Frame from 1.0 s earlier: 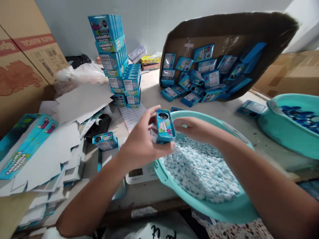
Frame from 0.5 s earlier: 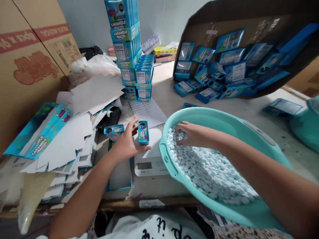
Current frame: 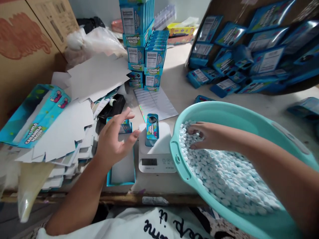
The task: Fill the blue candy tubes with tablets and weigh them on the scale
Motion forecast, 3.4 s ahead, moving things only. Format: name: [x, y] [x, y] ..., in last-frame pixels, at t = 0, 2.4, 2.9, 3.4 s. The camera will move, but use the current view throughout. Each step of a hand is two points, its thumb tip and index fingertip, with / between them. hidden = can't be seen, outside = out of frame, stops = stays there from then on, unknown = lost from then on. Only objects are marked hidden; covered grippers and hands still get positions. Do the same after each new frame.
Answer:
blue candy tube: [152, 128] [160, 122] [155, 126] [155, 126]
left hand: [138, 131]/[131, 108] [158, 133]/[160, 114] [146, 132]/[135, 104] [133, 124]/[132, 109]
right hand: [190, 145]/[188, 136] [202, 107]/[191, 111] [188, 141]/[180, 126] [187, 141]/[182, 133]

